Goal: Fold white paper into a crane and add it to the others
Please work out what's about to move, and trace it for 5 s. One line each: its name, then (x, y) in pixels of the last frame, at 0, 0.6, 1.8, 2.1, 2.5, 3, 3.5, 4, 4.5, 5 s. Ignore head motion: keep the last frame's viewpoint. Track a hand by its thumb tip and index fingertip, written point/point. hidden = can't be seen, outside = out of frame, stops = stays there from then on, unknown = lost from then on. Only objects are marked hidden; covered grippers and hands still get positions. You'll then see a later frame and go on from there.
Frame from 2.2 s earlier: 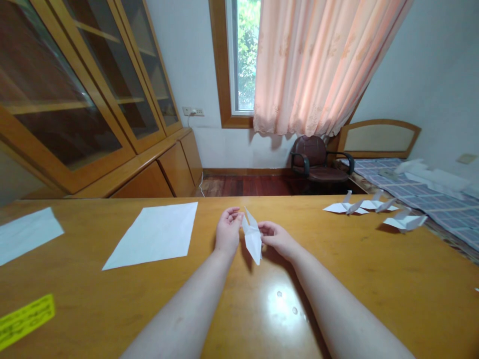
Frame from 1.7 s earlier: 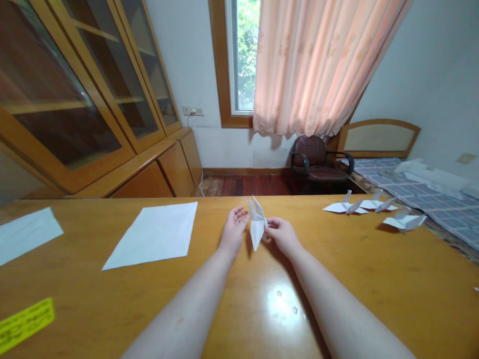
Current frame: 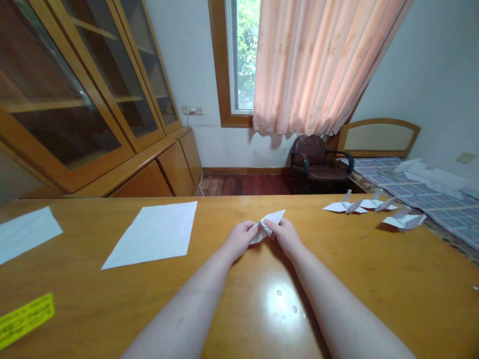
white paper crane: (266, 226) (269, 227) (268, 224) (269, 224) (269, 224) (256, 215) (258, 219) (266, 220) (316, 214) (361, 228)
left hand: (264, 225)/(263, 235) (269, 230)/(262, 242) (266, 228)/(264, 236) (267, 228)/(265, 235) (266, 227)/(265, 234) (251, 218)/(252, 220) (254, 222)/(255, 223) (247, 217)/(251, 219) (246, 217)/(248, 220) (238, 226)/(229, 218)
right hand: (265, 221)/(265, 225) (270, 215)/(269, 222) (271, 216)/(269, 220) (273, 215)/(271, 217) (275, 215)/(272, 217) (274, 213)/(275, 217) (269, 219)/(267, 220) (279, 216)/(279, 222) (333, 218)/(330, 219) (374, 229)/(373, 229)

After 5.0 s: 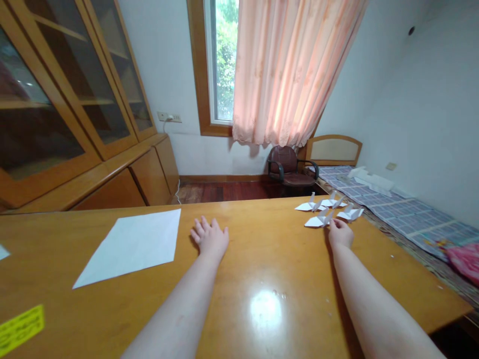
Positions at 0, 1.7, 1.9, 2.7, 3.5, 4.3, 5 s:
square white paper sheet: (136, 245) (138, 251) (133, 251) (179, 232) (252, 223) (248, 232) (246, 237)
left hand: (224, 228)/(215, 222) (104, 261)/(94, 261) (92, 262)/(88, 259) (142, 224)/(132, 220) (237, 225)/(237, 220) (237, 234)/(234, 219) (244, 238)/(241, 225)
right hand: (329, 220)/(329, 221) (341, 222)/(342, 221) (342, 222)/(341, 222) (339, 219)/(337, 220) (272, 213)/(270, 216) (262, 227)/(266, 227) (250, 235)/(248, 223)

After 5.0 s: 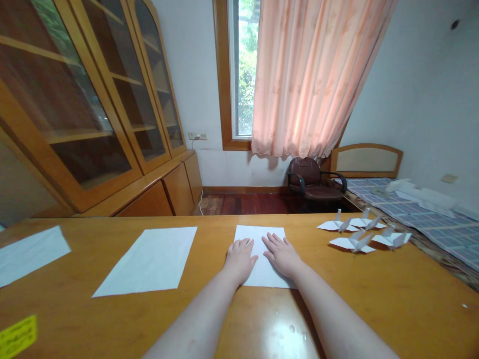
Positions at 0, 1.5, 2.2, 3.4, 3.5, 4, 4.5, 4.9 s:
square white paper sheet: (261, 254) (256, 270) (258, 255) (261, 254) (261, 255) (262, 254) (264, 251) (271, 252)
left hand: (257, 256)/(255, 241) (244, 247)/(235, 235) (259, 255)/(257, 236) (245, 241)/(240, 229) (244, 239)/(240, 229) (244, 242)/(241, 233) (241, 234)/(245, 230) (252, 252)/(263, 246)
right hand: (264, 253)/(262, 239) (269, 247)/(277, 228) (260, 258)/(258, 241) (275, 243)/(279, 232) (276, 242)/(279, 231) (278, 242)/(280, 231) (282, 240)/(283, 231) (291, 239)/(289, 231)

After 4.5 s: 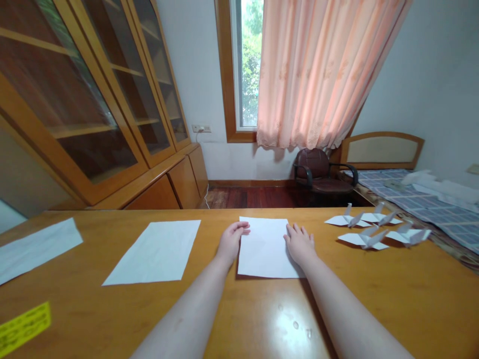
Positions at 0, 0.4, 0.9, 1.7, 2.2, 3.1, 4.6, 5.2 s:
square white paper sheet: (267, 246) (275, 247) (270, 234) (262, 222) (264, 224) (262, 230) (260, 242) (257, 246)
left hand: (244, 229)/(248, 224) (254, 247)/(266, 241) (250, 236)/(256, 235) (241, 226)/(242, 229) (244, 233)/(243, 232) (240, 238)/(235, 225) (260, 251)/(258, 235) (261, 251)/(258, 234)
right hand: (286, 235)/(288, 226) (296, 234)/(294, 226) (294, 221)/(286, 223) (284, 227)/(286, 234) (285, 232)/(285, 233) (286, 235)/(288, 231) (266, 250)/(263, 238) (262, 259)/(257, 239)

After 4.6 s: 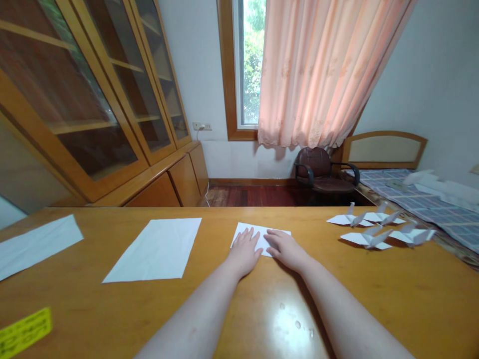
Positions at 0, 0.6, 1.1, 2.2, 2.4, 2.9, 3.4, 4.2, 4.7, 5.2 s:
square white paper sheet: (261, 240) (259, 245) (258, 245) (260, 246) (261, 246) (262, 245) (262, 246) (262, 243) (242, 219) (254, 227)
left hand: (262, 250)/(260, 233) (263, 250)/(259, 233) (264, 251)/(259, 233) (254, 242)/(243, 228) (253, 241)/(242, 228) (252, 241)/(241, 228) (251, 240)/(242, 230) (245, 233)/(240, 222) (234, 222)/(232, 216) (266, 246)/(270, 244)
right hand: (268, 249)/(264, 237) (264, 257)/(259, 238) (264, 253)/(265, 233) (273, 243)/(277, 229) (276, 240)/(282, 227) (278, 238)/(282, 227) (278, 238)/(278, 231) (280, 236)/(282, 225) (282, 232)/(290, 214) (279, 240)/(274, 225)

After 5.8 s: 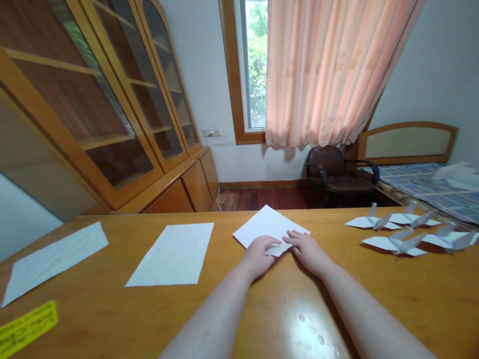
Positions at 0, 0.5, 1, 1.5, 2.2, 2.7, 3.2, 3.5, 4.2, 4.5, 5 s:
square white paper sheet: (270, 230) (277, 227) (278, 229) (280, 225) (281, 227) (279, 230) (278, 234) (278, 236) (275, 239) stops
left hand: (276, 253)/(284, 245) (263, 245)/(265, 245) (264, 241)/(263, 238) (251, 232)/(246, 223) (258, 234)/(258, 230) (254, 233)/(251, 226) (254, 237)/(246, 220) (261, 245)/(262, 231) (281, 263)/(283, 243) (281, 263)/(280, 242) (285, 270)/(286, 246)
right hand: (293, 247)/(282, 238) (292, 242)/(286, 237) (293, 241)/(290, 245) (298, 237)/(295, 236) (306, 226)/(303, 237) (303, 229)/(303, 241) (300, 234)/(305, 245) (300, 236)/(304, 244) (300, 235)/(301, 242) (303, 234)/(302, 225) (284, 250)/(282, 235)

